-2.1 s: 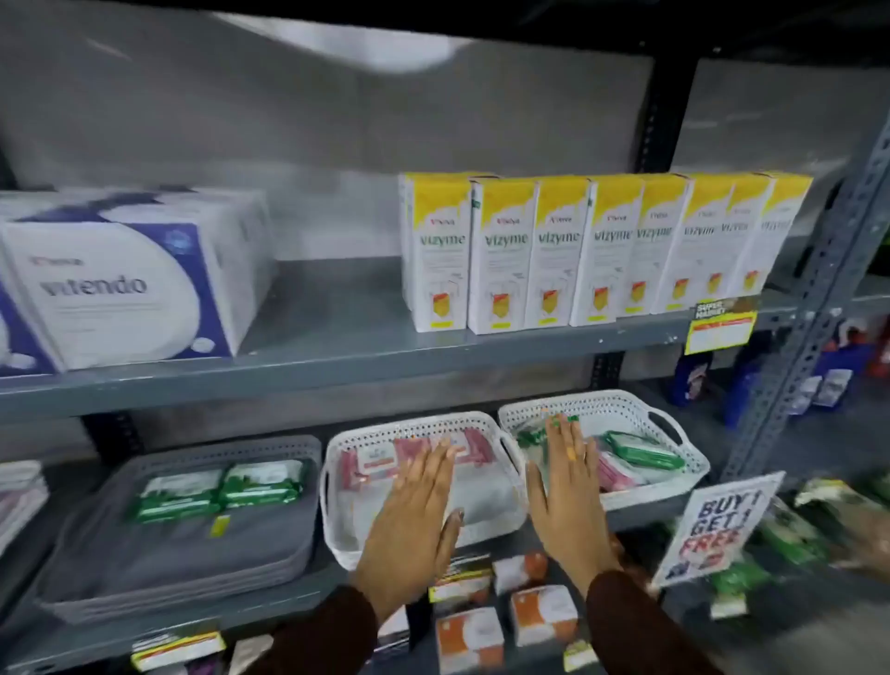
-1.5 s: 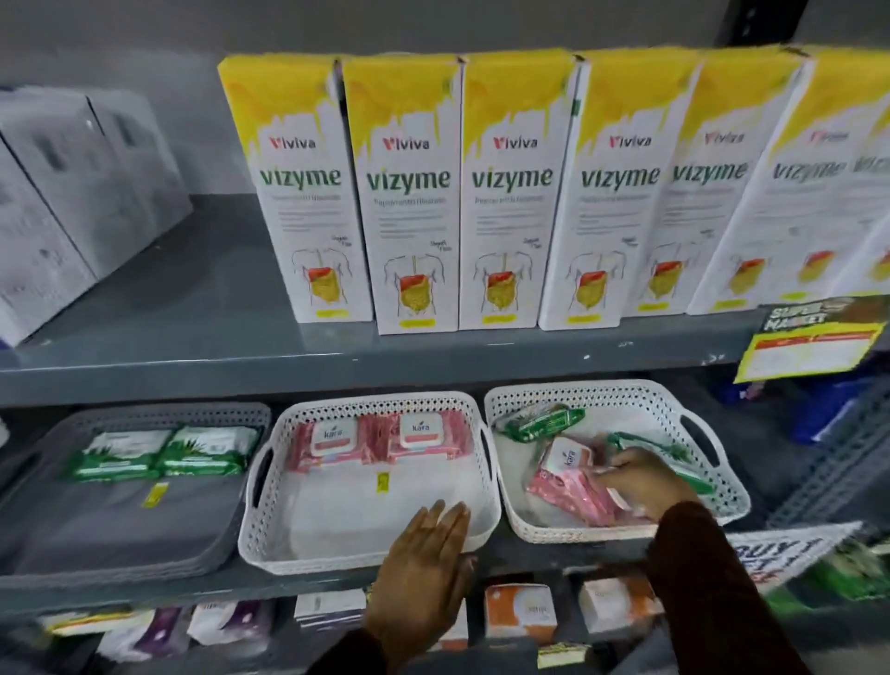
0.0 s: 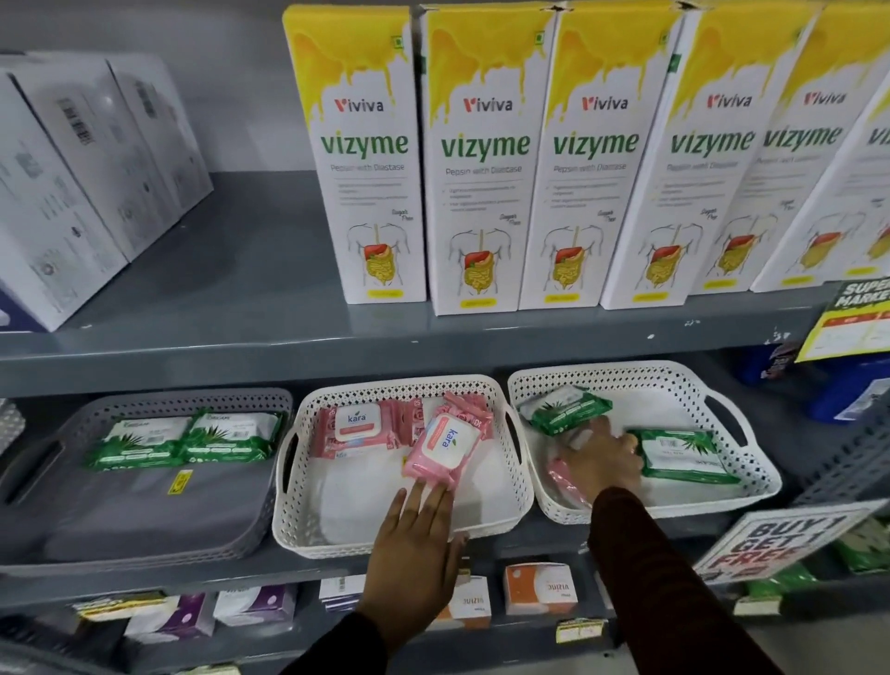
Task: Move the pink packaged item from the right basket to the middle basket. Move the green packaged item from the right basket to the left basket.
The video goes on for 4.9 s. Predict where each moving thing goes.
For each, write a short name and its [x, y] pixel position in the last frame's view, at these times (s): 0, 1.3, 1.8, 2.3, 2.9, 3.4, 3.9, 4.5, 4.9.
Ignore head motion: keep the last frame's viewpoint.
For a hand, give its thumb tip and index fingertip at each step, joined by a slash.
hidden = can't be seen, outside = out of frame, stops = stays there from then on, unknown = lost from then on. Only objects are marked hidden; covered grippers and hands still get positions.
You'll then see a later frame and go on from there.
pink Kara wipes pack: [570, 475] [360, 467] stops
green and white wipes pack: [563, 409] [550, 423] [573, 449] [522, 382] [548, 419] [479, 388] [205, 450] [216, 464] [216, 464]
left hand: [461, 535]/[448, 495] [427, 558]/[411, 506] [428, 558]/[420, 508] [256, 535]/[232, 486] [243, 543]/[237, 506] [252, 540]/[250, 505] [184, 545]/[166, 509] [341, 523]/[318, 474] [447, 511]/[416, 466]
right hand: [554, 442]/[595, 433] [543, 396]/[547, 383] [545, 468]/[575, 442] [520, 402]/[542, 376] [545, 443]/[569, 423] [451, 403]/[484, 381] [200, 482]/[222, 455] [457, 427]/[461, 414] [627, 450]/[660, 437]

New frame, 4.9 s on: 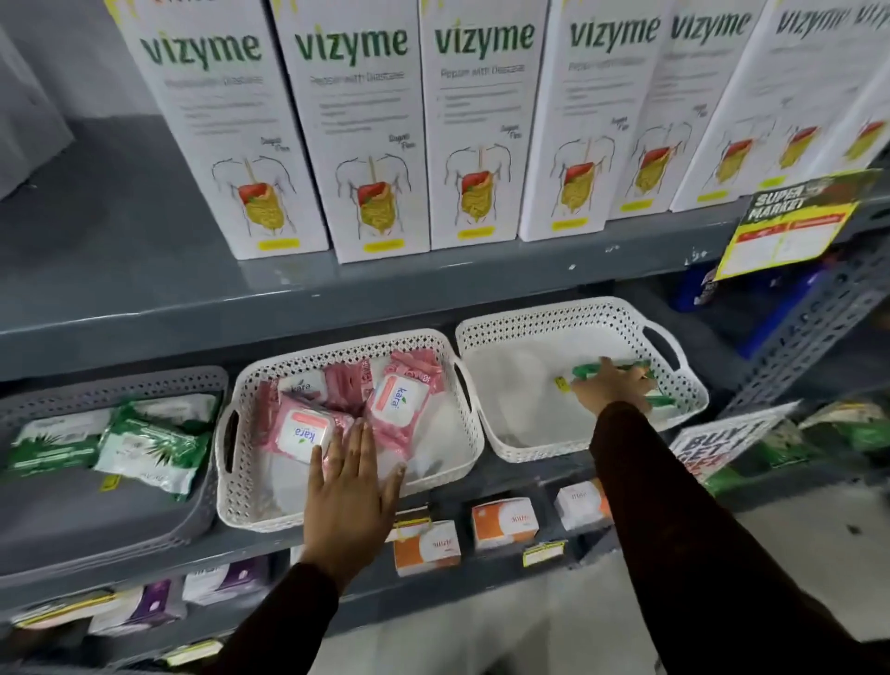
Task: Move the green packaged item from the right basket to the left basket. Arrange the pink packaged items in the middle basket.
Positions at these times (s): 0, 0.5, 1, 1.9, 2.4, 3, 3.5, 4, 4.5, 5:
pink Kara wipes pack: [399, 401] [399, 401] [399, 401] [399, 401] [389, 406] [405, 426] [413, 432] [411, 433] [406, 435] [396, 432]
pink Kara wipes pack: [309, 433] [309, 433] [309, 433] [309, 433] [309, 433] [313, 448] [320, 457] [323, 450] [311, 440] [311, 440]
green and white wipes pack: [622, 383] [526, 417] [464, 333] [32, 485] [46, 485] stops
left hand: [399, 466]/[366, 426] [390, 476]/[358, 429] [299, 547]/[284, 491] outside [208, 483]/[209, 492] [327, 477]/[307, 425] [300, 444]/[281, 416] [328, 477]/[308, 420] [320, 459]/[287, 425] [321, 455]/[298, 428]
right hand: [573, 385]/[604, 369] [541, 443]/[551, 406] [440, 361]/[481, 351] [47, 505]/[43, 487] [381, 415]/[372, 396] [372, 425]/[394, 395] [396, 441]/[413, 398] [404, 433]/[419, 407] [398, 463]/[407, 429] [414, 448]/[390, 407]

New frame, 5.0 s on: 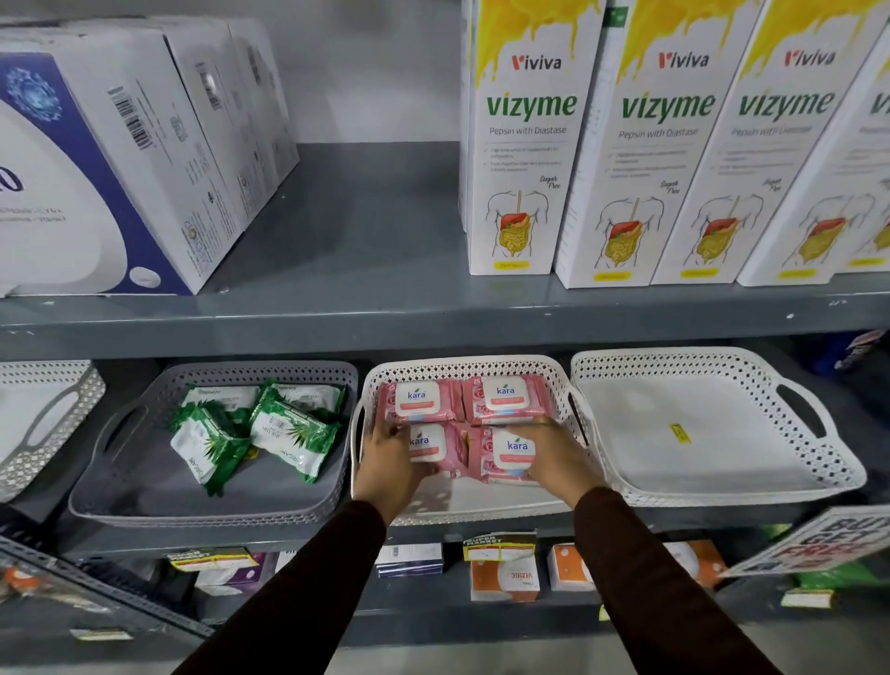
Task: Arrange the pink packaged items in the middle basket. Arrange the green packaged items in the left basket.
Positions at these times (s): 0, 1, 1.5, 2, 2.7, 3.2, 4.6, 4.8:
green and white wipes pack: [293, 433] [278, 425] [288, 472] [285, 466] [291, 459] stops
green and white wipes pack: [210, 445] [199, 436] [198, 472] [190, 473] [185, 477] [188, 478] [194, 456] [194, 456]
left hand: [442, 462]/[420, 432] [231, 464]/[226, 426] [210, 462]/[210, 436] [177, 483]/[177, 442] [195, 471]/[165, 453] [180, 496]/[195, 456] [215, 431]/[206, 396] [208, 434]/[205, 397]
right hand: [528, 471]/[506, 426] [276, 452]/[275, 420] [273, 476]/[284, 442] [252, 470]/[290, 444] [275, 462]/[280, 439] [274, 476]/[260, 439] [231, 461]/[262, 412] [231, 461]/[258, 413]

